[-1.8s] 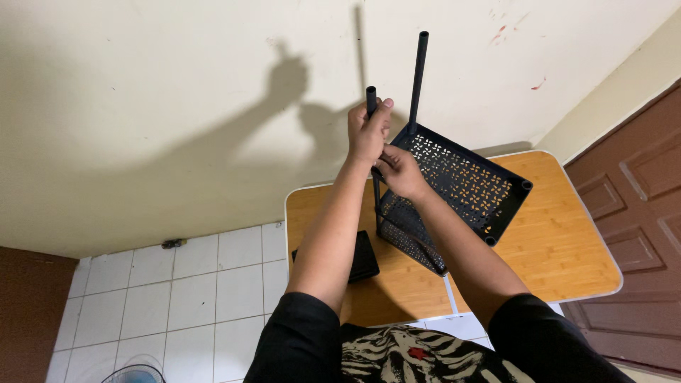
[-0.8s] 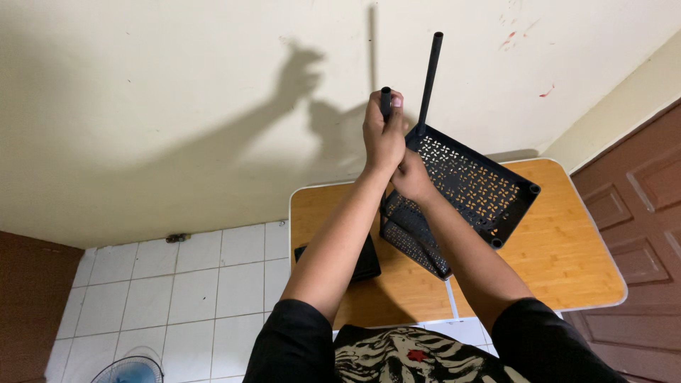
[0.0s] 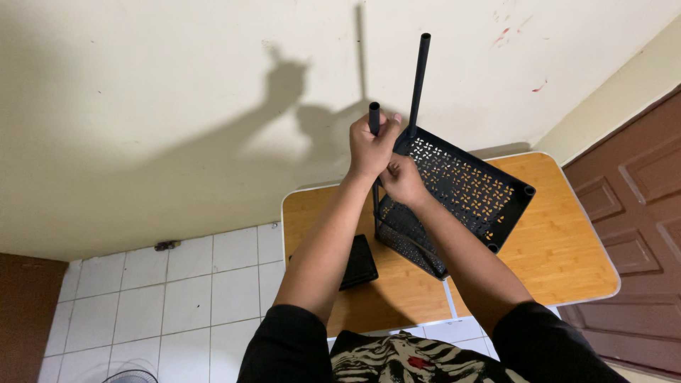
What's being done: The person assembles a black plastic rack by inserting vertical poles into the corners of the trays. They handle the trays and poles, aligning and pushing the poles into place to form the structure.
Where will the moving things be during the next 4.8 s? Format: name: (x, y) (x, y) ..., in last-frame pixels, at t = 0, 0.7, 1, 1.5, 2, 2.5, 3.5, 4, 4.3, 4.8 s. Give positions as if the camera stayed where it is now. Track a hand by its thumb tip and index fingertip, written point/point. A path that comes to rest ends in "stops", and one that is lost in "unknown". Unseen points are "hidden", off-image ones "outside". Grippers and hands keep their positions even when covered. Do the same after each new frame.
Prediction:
left hand: (397, 116)/(380, 138) (379, 120)/(384, 108) (375, 111)/(389, 123) (375, 113)/(374, 109) (381, 105)/(387, 110) (400, 109)/(388, 126) (400, 119)/(385, 132) (399, 123)/(396, 131) (398, 119)/(387, 134) (398, 123)/(386, 136)
right hand: (380, 167)/(377, 168) (383, 172)/(376, 158) (383, 168)/(375, 153) (379, 169)/(373, 151) (379, 166)/(375, 152) (383, 163)/(378, 159) stops

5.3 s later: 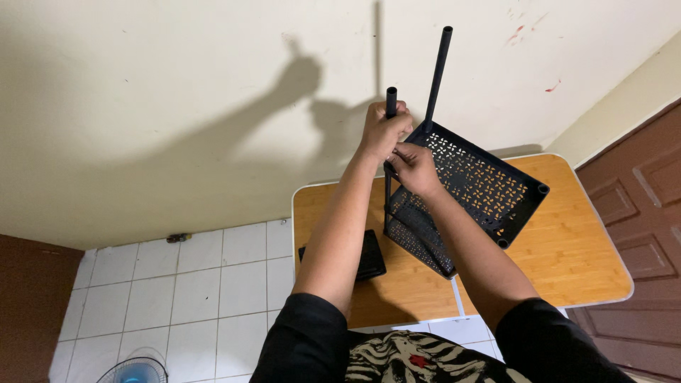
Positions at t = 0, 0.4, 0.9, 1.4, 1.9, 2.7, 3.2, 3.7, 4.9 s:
black plastic tiered rack: (455, 198) (457, 197) (453, 193) (443, 186) (440, 180) (421, 179) (413, 177) (412, 178) (407, 174)
black plastic pole: (390, 123) (392, 122) (393, 119) (387, 114) (388, 106) (379, 73) (379, 64) (377, 63) (373, 58)
left hand: (409, 121)/(396, 129) (409, 120)/(396, 127) (409, 113)/(393, 125) (401, 120)/(392, 110) (414, 159)/(374, 144) (395, 166)/(389, 147) (382, 159)/(371, 140) (380, 158)/(371, 135) (302, 147)/(291, 132)
right hand: (388, 157)/(386, 153) (389, 156)/(386, 149) (393, 153)/(398, 141) (420, 146)/(433, 126) (471, 139)/(474, 137) (452, 144)/(454, 150) (443, 144)/(444, 147) (442, 144)/(446, 140) (387, 114)/(400, 96)

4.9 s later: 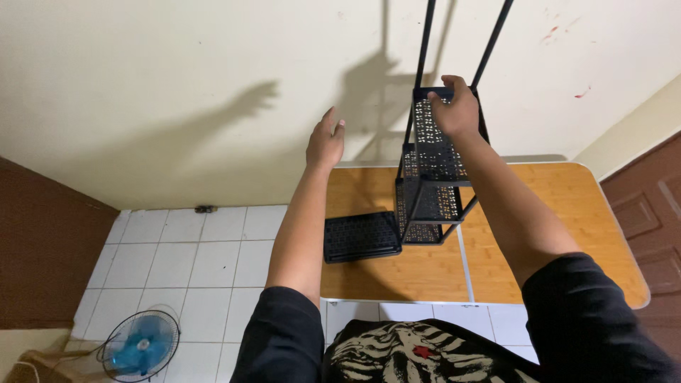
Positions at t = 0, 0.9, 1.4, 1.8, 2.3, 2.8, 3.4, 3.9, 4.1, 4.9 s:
black plastic tiered rack: (438, 165) (463, 143) stops
black plastic pole: (426, 37) (444, 38) stops
black plastic pole: (362, 255) (362, 255) (362, 255) (362, 255) (362, 255) (362, 255) (362, 255) (352, 165) (351, 158) (329, 121)
left hand: (341, 122)/(331, 107) (321, 130)/(312, 115) (330, 148)/(319, 126) (330, 158)/(323, 140) (338, 167)/(336, 153) (340, 173)/(340, 164) (353, 201)/(352, 194) (349, 195)/(348, 194) (342, 190)/(342, 189) (330, 142)/(318, 142)
right hand: (432, 96)/(447, 79) (388, 118)/(399, 103) (379, 128)/(387, 112) (377, 141)/(385, 126) (374, 151)/(382, 138) (371, 162)/(375, 150) (371, 193)/(374, 180) (368, 201)/(370, 197) (371, 198)/(375, 191) (377, 153)/(381, 150)

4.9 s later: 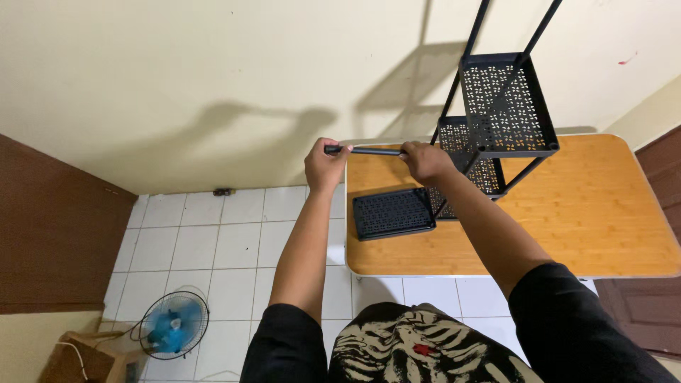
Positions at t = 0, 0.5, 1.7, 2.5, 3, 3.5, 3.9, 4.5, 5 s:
black plastic tiered rack: (490, 133) (490, 133) (458, 131) (476, 128) stops
black plastic pole: (479, 21) (479, 21) (444, 4) outside outside outside outside (487, 1) (484, 5)
black plastic pole: (371, 151) (377, 117) (433, 84) (450, 78) (465, 80) (459, 79) (463, 82) (455, 87) (457, 88)
left hand: (350, 147)/(337, 147) (361, 106)/(357, 103) (438, 91)/(437, 80) (457, 88)/(452, 77) (469, 93)/(462, 79) (465, 93)/(459, 79) (466, 97)/(461, 81) stops
right hand: (401, 155)/(404, 151) (405, 146)/(410, 135) (438, 170)/(433, 127) (441, 148)/(448, 123) (442, 146)/(443, 124) (441, 151)/(450, 132) (439, 152)/(444, 127) (441, 150)/(449, 127) (448, 138)/(446, 125)

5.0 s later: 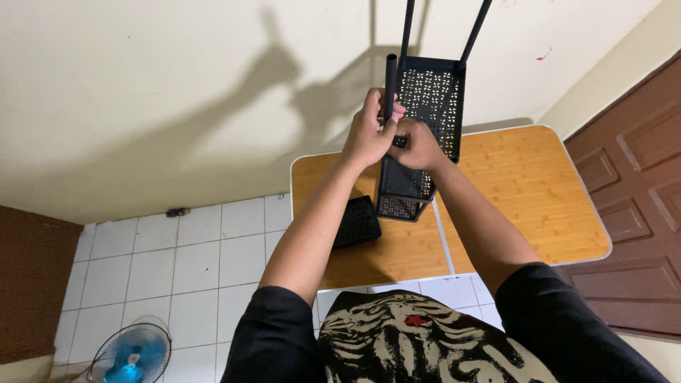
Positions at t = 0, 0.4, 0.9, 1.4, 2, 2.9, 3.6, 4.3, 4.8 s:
left hand: (396, 114)/(391, 98) (415, 98)/(393, 113) (406, 95)/(387, 112) (410, 96)/(388, 114) (403, 92)/(398, 98) (408, 92)/(390, 114) (399, 88)/(393, 116) (394, 94)/(394, 104) (409, 91)/(396, 118)
right hand: (387, 148)/(384, 137) (390, 151)/(389, 140) (388, 144)/(386, 137) (386, 145)/(382, 145) (388, 150)/(381, 144) (388, 147)/(386, 148) (384, 150)/(378, 145) (392, 151)/(387, 151) (386, 152)/(380, 148)

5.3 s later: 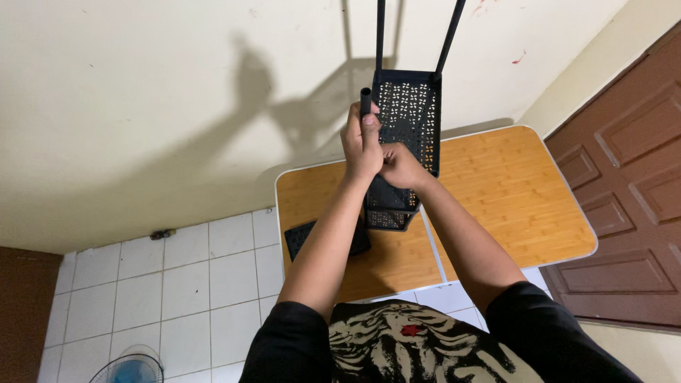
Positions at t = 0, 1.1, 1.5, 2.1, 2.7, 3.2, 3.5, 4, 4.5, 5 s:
left hand: (371, 111)/(377, 113) (385, 109)/(376, 132) (370, 111)/(372, 108) (383, 112)/(375, 126) (387, 114)/(373, 134) (371, 114)/(376, 109) (374, 113)/(376, 122) (392, 111)/(377, 137) (374, 113)/(379, 110) (376, 110)/(384, 109)

